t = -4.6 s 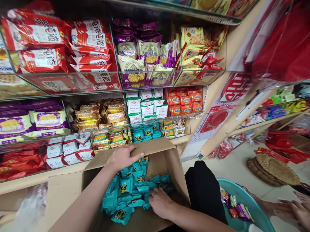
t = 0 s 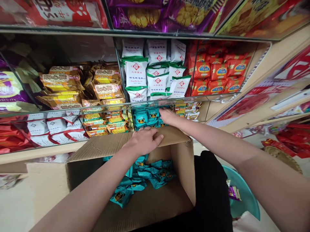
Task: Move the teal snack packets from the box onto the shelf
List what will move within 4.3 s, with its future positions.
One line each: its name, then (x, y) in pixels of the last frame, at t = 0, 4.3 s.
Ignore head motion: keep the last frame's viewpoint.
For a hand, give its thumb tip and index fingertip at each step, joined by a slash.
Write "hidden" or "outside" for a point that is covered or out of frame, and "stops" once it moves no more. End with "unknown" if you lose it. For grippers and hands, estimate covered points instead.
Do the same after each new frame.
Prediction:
left hand: (163, 136)/(159, 133) (73, 148)/(103, 148)

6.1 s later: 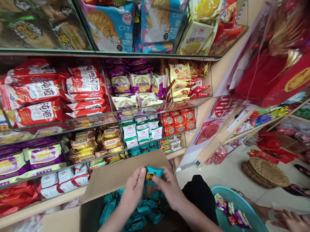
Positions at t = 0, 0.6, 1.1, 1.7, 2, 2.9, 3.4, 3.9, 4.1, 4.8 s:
open cardboard box: (126, 200) (125, 200) (126, 201) (127, 202) (128, 201) (132, 213) (133, 222) stops
teal snack packet: (153, 176) (146, 151) hidden hidden hidden hidden hidden hidden hidden hidden
teal snack packet: hidden hidden hidden hidden hidden hidden (150, 204) (154, 206) (153, 204) (168, 181)
left hand: (146, 169)/(149, 163) (144, 182)/(144, 168) (143, 183)/(143, 168) (143, 183)/(143, 168) (143, 183)/(143, 168) (146, 184)/(147, 172) (148, 194)/(146, 195) (142, 195)/(148, 196) (140, 193)/(146, 193) (152, 190)/(151, 176)
right hand: (156, 173)/(155, 168) (149, 153)/(146, 151) (145, 152)/(146, 149) (148, 152)/(149, 151) (149, 152)/(151, 152) (158, 217)/(156, 221) (155, 192)/(156, 200) (163, 188)/(165, 199) (163, 188)/(165, 198) (169, 184)/(168, 179)

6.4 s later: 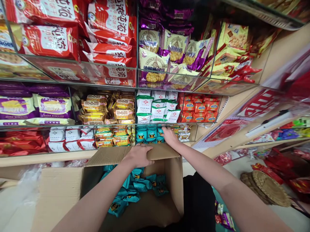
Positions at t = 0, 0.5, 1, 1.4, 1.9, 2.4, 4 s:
open cardboard box: (128, 190) (129, 188) (130, 186) (131, 186) (128, 178) (131, 167) (102, 195)
left hand: (154, 163)/(153, 148) (153, 164)/(154, 148) (154, 164)/(154, 148) (154, 164)/(154, 148) (153, 165)/(153, 148) (152, 163)/(153, 147) (109, 167)/(122, 155)
right hand: (164, 133)/(162, 129) (164, 130)/(161, 130) (159, 136)/(160, 134) (157, 140)/(158, 138) (154, 136)/(157, 135) (156, 140)/(156, 135) (141, 206)/(137, 195)

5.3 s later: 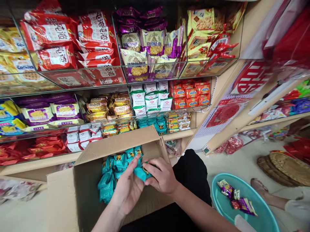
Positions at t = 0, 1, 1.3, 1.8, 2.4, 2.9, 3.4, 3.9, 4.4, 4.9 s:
teal snack packet: (143, 172) (146, 168) (147, 171) (149, 173) (149, 168) (151, 164) (151, 164) (152, 151) (159, 142) (154, 143)
left hand: (137, 160)/(141, 153) (130, 154)/(137, 156) (129, 159)/(132, 166) (131, 159)/(134, 168) (134, 153)/(137, 160) (137, 151)/(139, 158) (137, 150)/(140, 156) (137, 138)/(140, 145) (143, 148)/(144, 136) (142, 149)/(143, 137)
right hand: (149, 178)/(144, 165) (157, 151)/(159, 159) (160, 155)/(157, 160) (163, 157)/(160, 161) (162, 152)/(159, 156) (162, 151)/(160, 155) (162, 150)/(160, 154) (159, 146)/(160, 151) (164, 139)/(165, 143) (159, 140)/(160, 144)

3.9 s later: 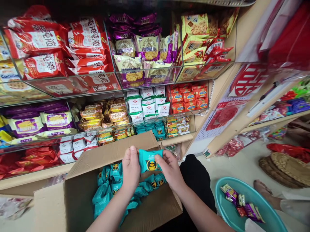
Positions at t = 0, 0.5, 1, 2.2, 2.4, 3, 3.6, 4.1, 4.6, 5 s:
open cardboard box: (116, 187) (117, 190) (118, 190) (122, 187) (122, 186) (122, 183) stops
teal snack packet: (151, 161) (157, 151) (152, 151) hidden hidden hidden hidden hidden hidden hidden
left hand: (134, 148)/(137, 155) (141, 157)/(142, 143) (140, 158)/(141, 144) stops
right hand: (157, 156)/(159, 161) (162, 147)/(164, 151) (157, 148)/(160, 152) unknown

